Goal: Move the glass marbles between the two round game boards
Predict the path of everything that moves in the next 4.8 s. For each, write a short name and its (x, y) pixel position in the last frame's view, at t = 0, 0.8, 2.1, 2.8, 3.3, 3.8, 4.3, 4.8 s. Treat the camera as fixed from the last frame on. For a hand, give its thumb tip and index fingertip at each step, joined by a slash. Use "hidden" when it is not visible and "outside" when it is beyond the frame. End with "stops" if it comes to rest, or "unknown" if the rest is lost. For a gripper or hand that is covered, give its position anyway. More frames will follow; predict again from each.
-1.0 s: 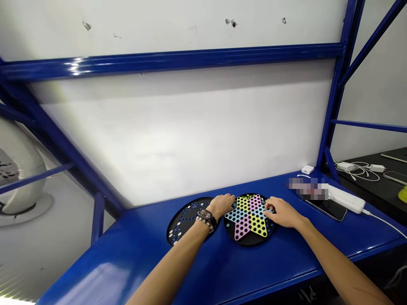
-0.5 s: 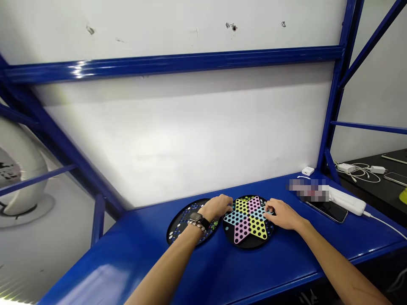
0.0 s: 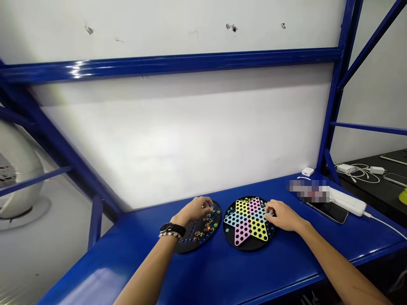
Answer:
left hand: (213, 209)/(214, 207) (229, 215)/(235, 212) (225, 214)/(232, 216) (234, 209)/(235, 212) (225, 211)/(229, 213) (219, 214)/(227, 211) (221, 219)/(226, 219) (226, 210)/(226, 212)

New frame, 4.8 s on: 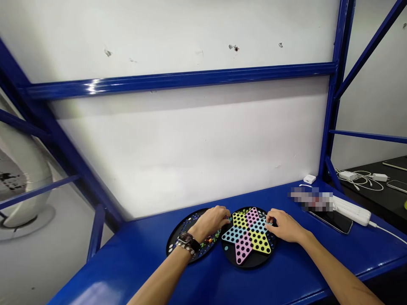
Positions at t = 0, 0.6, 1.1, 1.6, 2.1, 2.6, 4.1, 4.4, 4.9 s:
left hand: (228, 219)/(228, 221) (233, 211)/(237, 208) (250, 210)/(246, 208) (244, 212)/(245, 212) (249, 211)/(246, 207) (219, 210)/(220, 209) (211, 214)/(212, 214) (217, 207)/(219, 208) (247, 208)/(253, 207)

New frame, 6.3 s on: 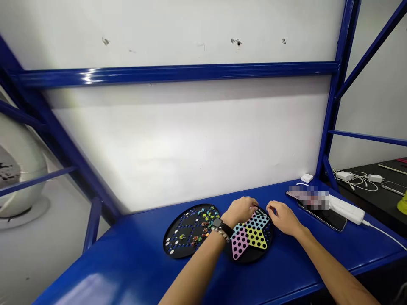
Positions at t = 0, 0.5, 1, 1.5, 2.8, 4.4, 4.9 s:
handful of pale glass marbles: (259, 212) (259, 212) (267, 208) (275, 204) (273, 206) (277, 205) (279, 205)
left hand: (255, 208)/(257, 206) (260, 215)/(260, 206) (257, 208)/(260, 207) (260, 209)/(259, 208) (260, 213)/(261, 213) (262, 208)/(262, 205) (197, 225)/(196, 225)
right hand: (270, 209)/(269, 214) (268, 212)/(269, 217) (265, 214)/(263, 213) (266, 201)/(268, 208) (264, 205)/(264, 208) (272, 198)/(272, 200) (273, 197)/(272, 200)

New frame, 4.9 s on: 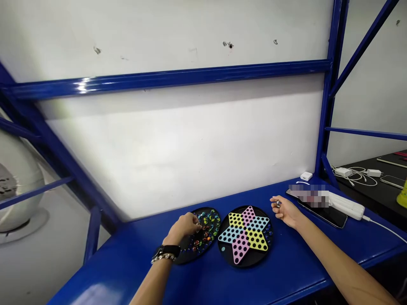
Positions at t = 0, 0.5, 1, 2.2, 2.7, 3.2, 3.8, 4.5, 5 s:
handful of pale glass marbles: (278, 204) (253, 208) (238, 212) hidden hidden hidden hidden hidden hidden
handful of dark blue glass marbles: (268, 232) hidden hidden hidden hidden hidden (274, 203) (275, 205) (276, 209)
left hand: (198, 228)/(197, 229) (249, 211)/(251, 204) (237, 209)/(242, 209) (210, 221)/(209, 227) (214, 221)/(210, 235) (217, 224)/(214, 236) (243, 222)/(243, 231) (268, 254)/(272, 247) (265, 243)/(270, 243)
right hand: (272, 196)/(272, 199) (251, 197)/(248, 204) (242, 195)/(232, 205) (263, 236)/(262, 233) unknown

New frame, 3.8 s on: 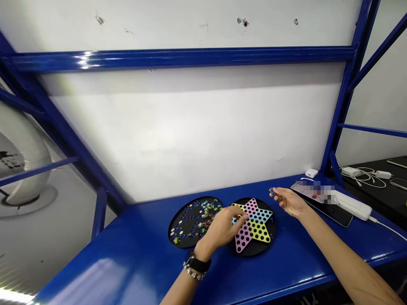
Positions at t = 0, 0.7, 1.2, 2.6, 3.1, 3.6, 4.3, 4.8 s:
round board with colorful star: (249, 226) (249, 226) (249, 226) (249, 226) (248, 228) (254, 223) (253, 217) (254, 219)
handful of dark blue glass marbles: (278, 197) (278, 199) (279, 204) (207, 216) hidden hidden hidden hidden
left hand: (247, 214)/(246, 222) (270, 246)/(274, 240) (267, 236)/(272, 236) (202, 209)/(202, 211) (211, 207)/(210, 204) (235, 221)/(237, 210) (214, 215)/(218, 208) (214, 217)/(219, 215)
right hand: (272, 189)/(271, 190) (277, 194)/(274, 195) (271, 195)/(277, 199) (207, 217)/(206, 213) (254, 202)/(252, 197) (266, 198)/(259, 197) stops

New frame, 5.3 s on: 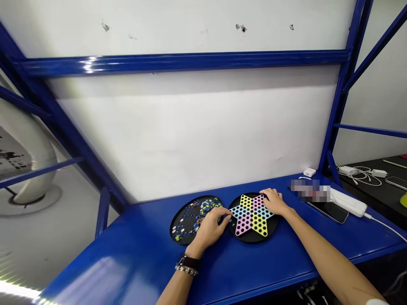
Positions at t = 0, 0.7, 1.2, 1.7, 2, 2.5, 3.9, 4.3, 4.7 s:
teal glass marble: (230, 215) (232, 226) (232, 226) (232, 226) (232, 226) (232, 226) (232, 226) (232, 226) hidden
left hand: (229, 214)/(232, 215) (216, 215)/(222, 214) (227, 213)/(230, 212) (214, 213)/(219, 204) (216, 209)/(223, 203) (223, 210)/(226, 206) (206, 201)/(211, 198) (211, 199)/(211, 198) (232, 217)/(231, 216)

